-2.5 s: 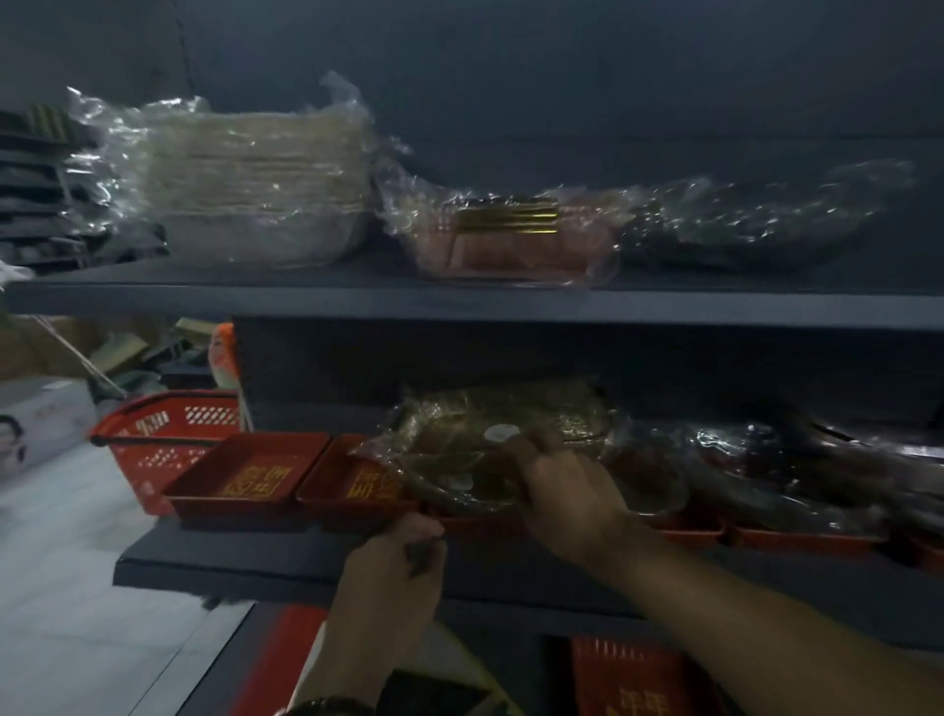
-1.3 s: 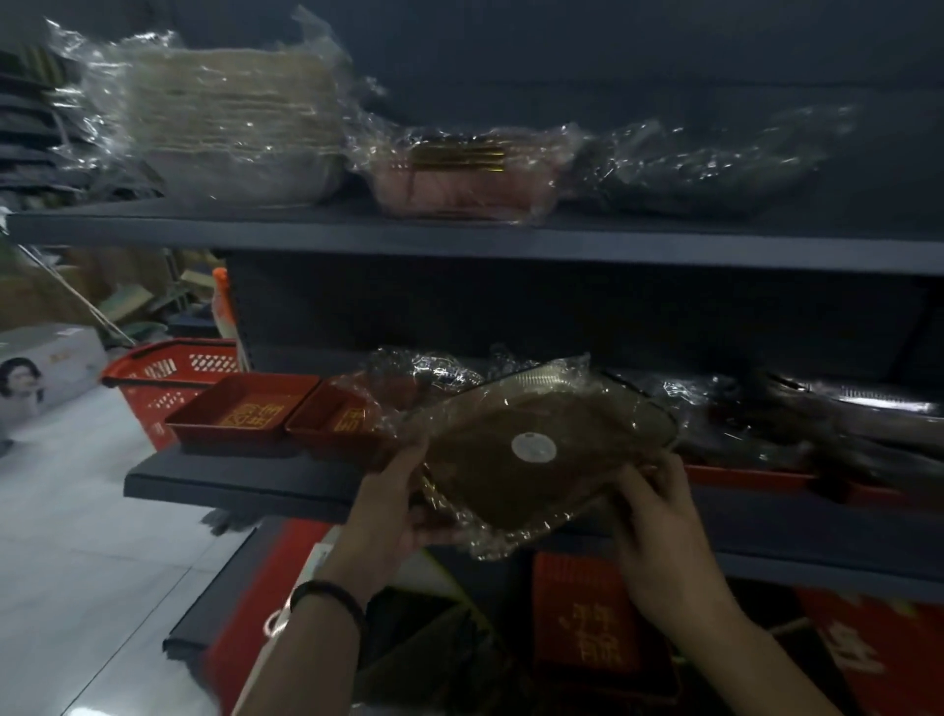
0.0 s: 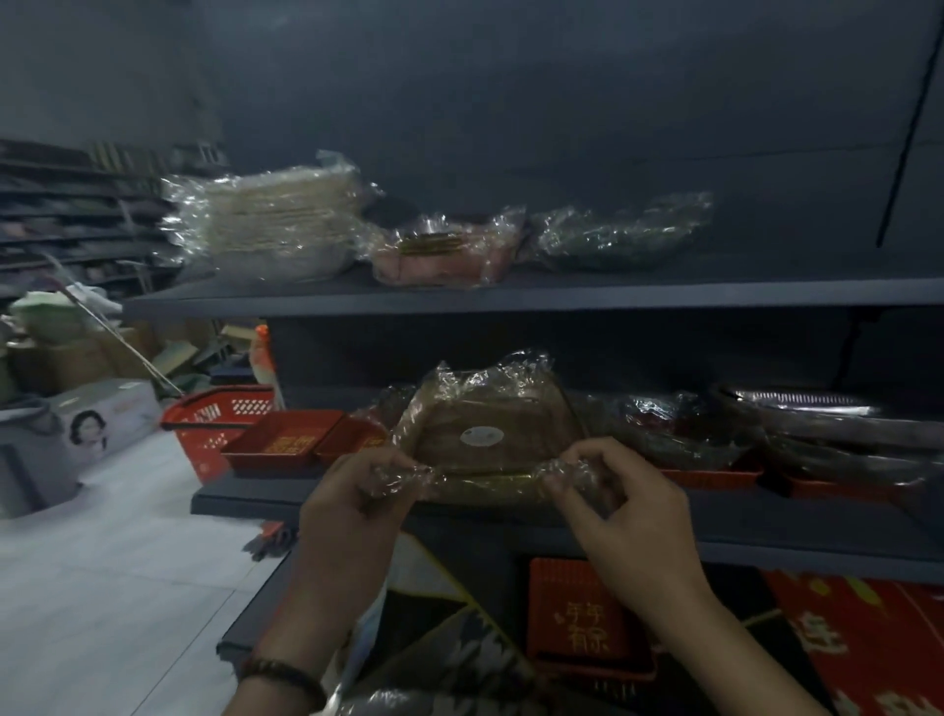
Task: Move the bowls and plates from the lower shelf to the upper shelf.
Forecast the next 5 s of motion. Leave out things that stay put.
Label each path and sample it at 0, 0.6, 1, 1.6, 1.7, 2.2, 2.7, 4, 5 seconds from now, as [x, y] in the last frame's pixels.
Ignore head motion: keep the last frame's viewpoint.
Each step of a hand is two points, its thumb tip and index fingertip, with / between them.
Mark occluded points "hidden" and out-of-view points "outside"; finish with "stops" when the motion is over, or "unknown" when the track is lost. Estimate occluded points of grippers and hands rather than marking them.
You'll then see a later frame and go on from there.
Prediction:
amber gold-rimmed plate in plastic wrap: [484, 435] [243, 324] [276, 86] [428, 201] [431, 210] [428, 216] [433, 218] [438, 228] [438, 228]
pink gold-rimmed plate in plastic wrap: [819, 416] [819, 416] hidden hidden hidden hidden hidden [823, 421] [783, 425]
left hand: [418, 486]/[413, 467] [18, 290]/[7, 254] [87, 24]/[72, 14] [362, 191]/[358, 186] [372, 202]/[367, 196] [370, 199]/[367, 200] [378, 224]/[374, 233] [695, 451]/[696, 450] [674, 454]/[679, 442]
right hand: [548, 481]/[561, 473] [376, 288]/[397, 297] [383, 2]/[411, 42] [481, 172]/[487, 187] [482, 184]/[487, 195] [483, 187]/[497, 203] [480, 216]/[492, 231] [765, 434]/[777, 408] [803, 428]/[810, 414]

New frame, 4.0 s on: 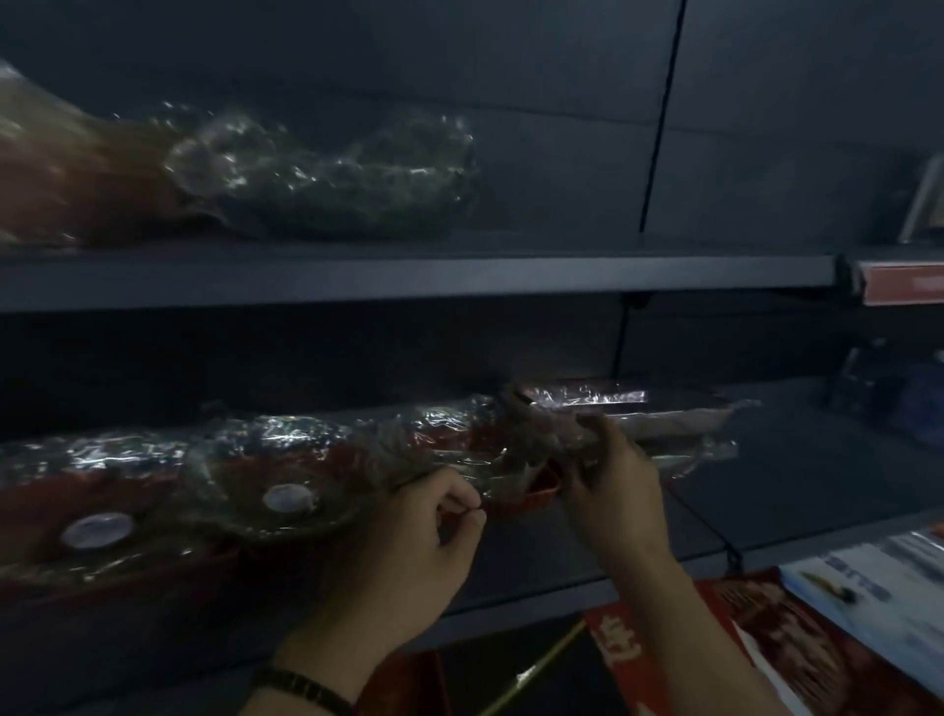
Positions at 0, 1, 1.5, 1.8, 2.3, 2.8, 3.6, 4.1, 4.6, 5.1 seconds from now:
pink gold-rimmed plate in plastic wrap: [612, 418] [576, 430] [472, 482] [378, 518] hidden hidden outside outside outside outside
left hand: [484, 508]/[485, 508] [458, 517]/[463, 498] [354, 560]/[307, 444] [242, 630]/[222, 525] unknown
right hand: [564, 456]/[574, 422] [604, 452]/[610, 433] [551, 559]/[563, 536] [501, 588]/[506, 553] unknown

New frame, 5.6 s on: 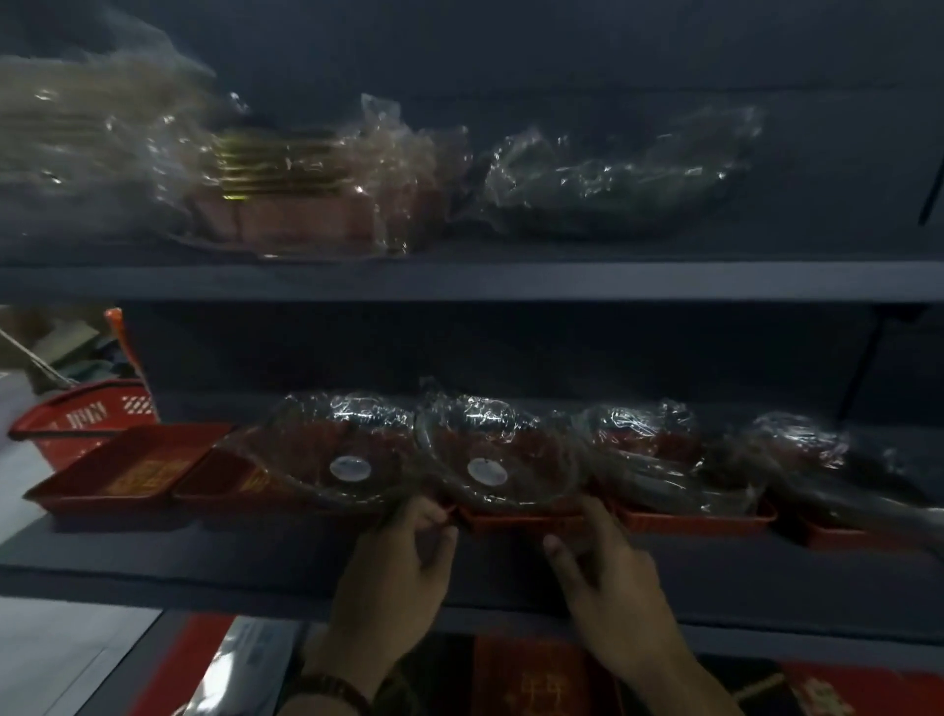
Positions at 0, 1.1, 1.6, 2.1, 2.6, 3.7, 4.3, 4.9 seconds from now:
clear bowl in plastic wrap: [497, 449] [464, 468] [475, 489] hidden outside [640, 146] [618, 151] [618, 151]
left hand: [455, 525]/[451, 523] [415, 556]/[368, 461] [379, 598]/[341, 516] unknown
right hand: [545, 535]/[553, 493] [527, 535]/[523, 518] [618, 585]/[615, 567] unknown

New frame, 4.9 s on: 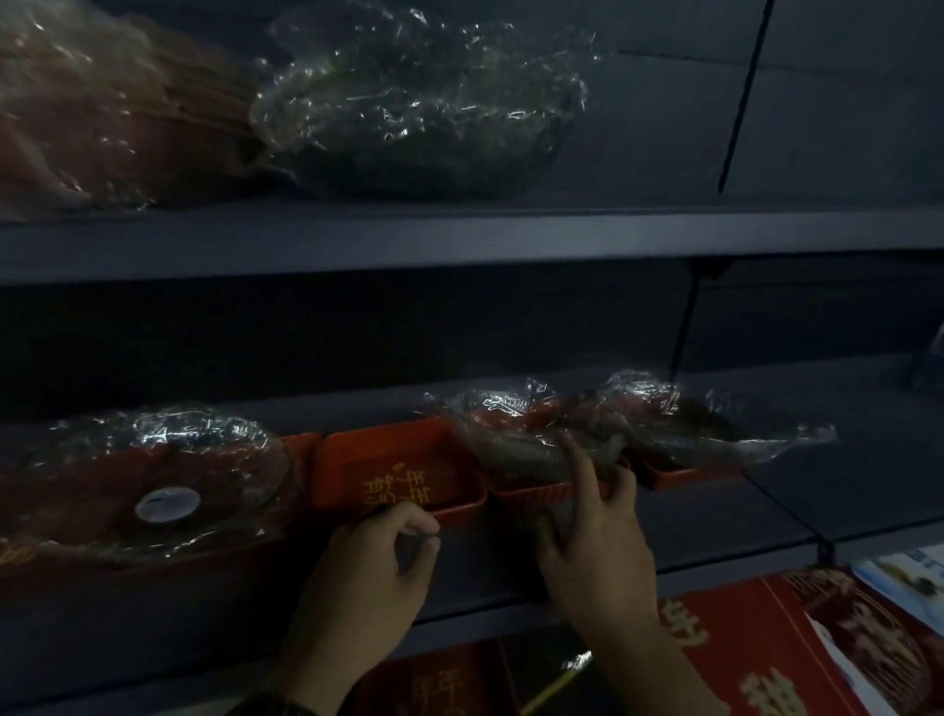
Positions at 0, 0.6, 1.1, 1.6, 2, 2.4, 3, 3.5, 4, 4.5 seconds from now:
clear bowl in plastic wrap: [528, 433] [515, 429] [490, 428] [459, 479] [597, 486] hidden outside [435, 89] [450, 98] [438, 96]
left hand: [436, 533]/[438, 531] [427, 548]/[432, 545] [400, 569]/[316, 455] [319, 690]/[284, 544] unknown
right hand: [538, 517]/[570, 433] [554, 500]/[553, 446] [584, 508]/[585, 484] [661, 632]/[690, 552] unknown

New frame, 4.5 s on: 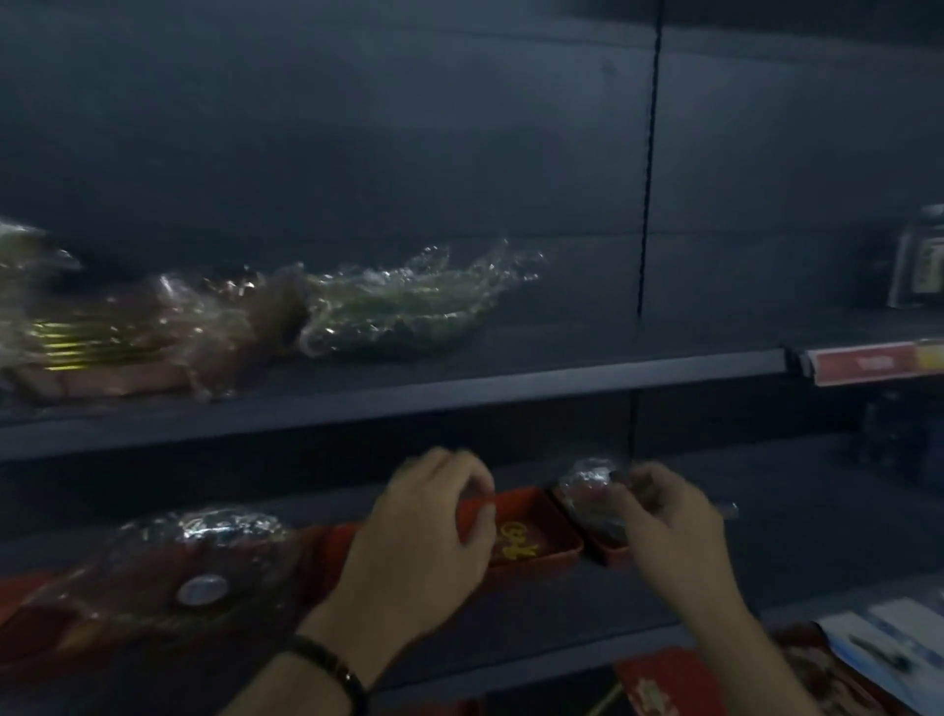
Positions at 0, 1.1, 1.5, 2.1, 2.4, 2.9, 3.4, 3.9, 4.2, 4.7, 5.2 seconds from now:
clear bowl in plastic wrap: [608, 495] [642, 503] [629, 507] [569, 535] [557, 551] [468, 215] [403, 207] [398, 266] [404, 272] stops
left hand: [493, 507]/[490, 495] [609, 515]/[605, 509] [585, 529]/[583, 515] [521, 579]/[515, 548] [462, 551]/[449, 514] [282, 127]/[243, 73] [333, 184]/[318, 182] [346, 269]/[345, 273] [329, 257]/[317, 288] [292, 225]/[295, 241] [63, 656]/[71, 662]
right hand: [611, 484]/[609, 486] [671, 571]/[699, 517] [675, 553]/[706, 507] [659, 584]/[673, 570] [671, 547]/[691, 537] [681, 125]/[709, 155] [466, 158]/[492, 166] [434, 248]/[467, 260] [450, 258]/[469, 266] [446, 259]/[449, 259] [242, 601]/[243, 596]

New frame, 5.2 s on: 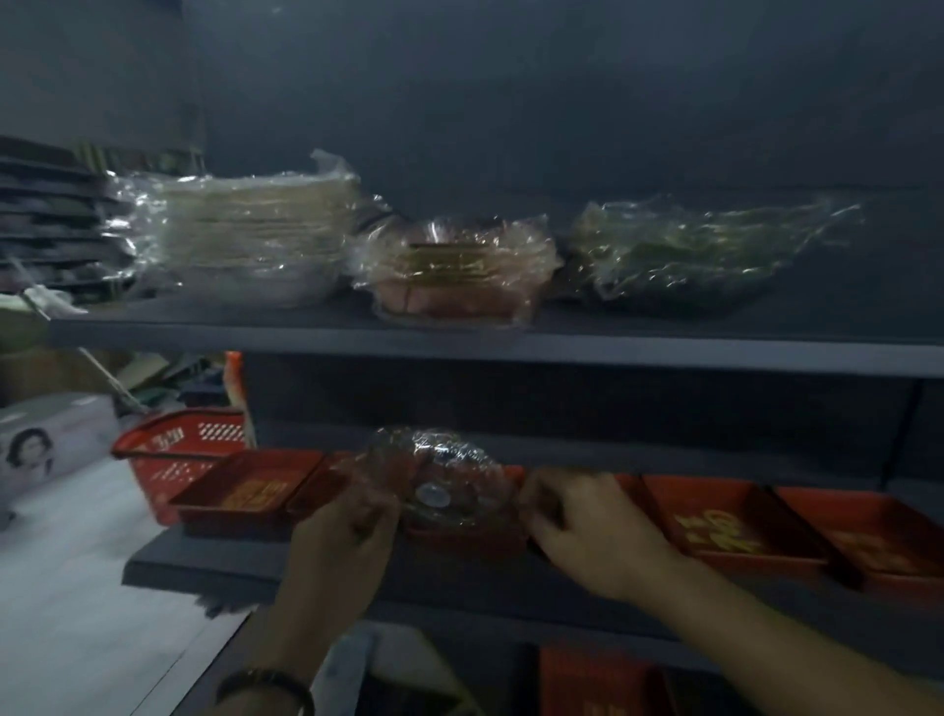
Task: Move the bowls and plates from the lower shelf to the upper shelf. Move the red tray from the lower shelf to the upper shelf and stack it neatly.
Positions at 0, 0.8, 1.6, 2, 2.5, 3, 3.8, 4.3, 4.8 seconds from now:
clear bowl in plastic wrap: [435, 477] [433, 479] [453, 470] [493, 500] [637, 521] outside [727, 196] [721, 194] [751, 219]
left hand: [390, 514]/[398, 520] [381, 533]/[380, 522] [385, 526]/[357, 507] [402, 564]/[402, 511] [472, 583]/[460, 524] outside [676, 173]/[639, 196] [654, 205]/[643, 234] [662, 465]/[678, 458]
right hand: [527, 510]/[524, 506] [434, 534]/[433, 502] [488, 529]/[477, 519] [555, 576]/[542, 564] [889, 609]/[865, 527] outside [780, 166]/[781, 176] [778, 211]/[764, 203] [803, 476]/[811, 475]

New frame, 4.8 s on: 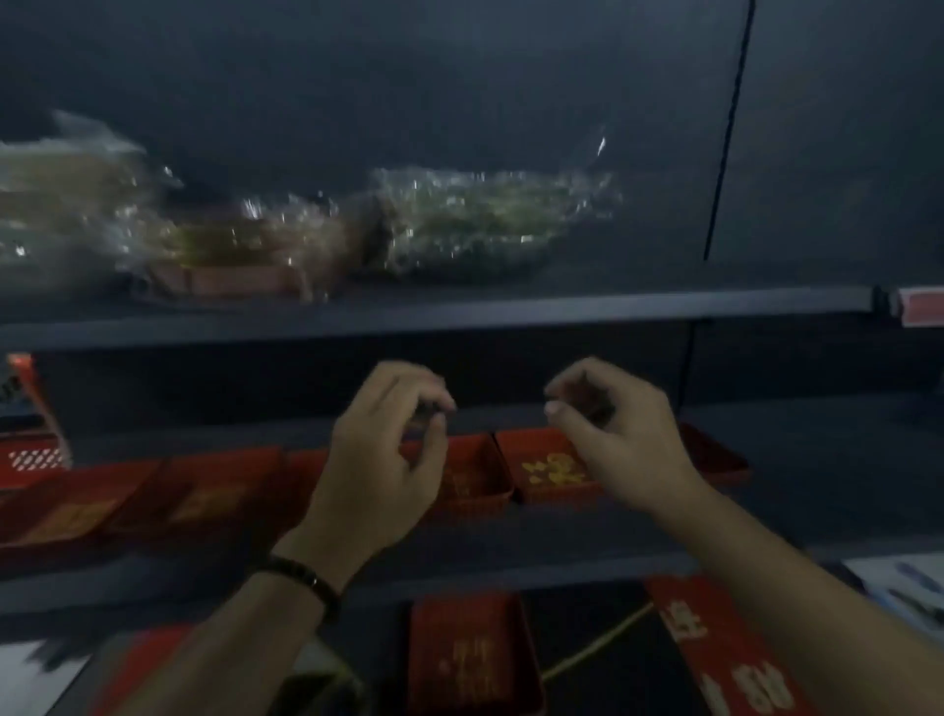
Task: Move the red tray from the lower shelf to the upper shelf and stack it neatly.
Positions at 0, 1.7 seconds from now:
left hand: [436, 414]/[445, 406] outside
right hand: [551, 407]/[553, 405] outside

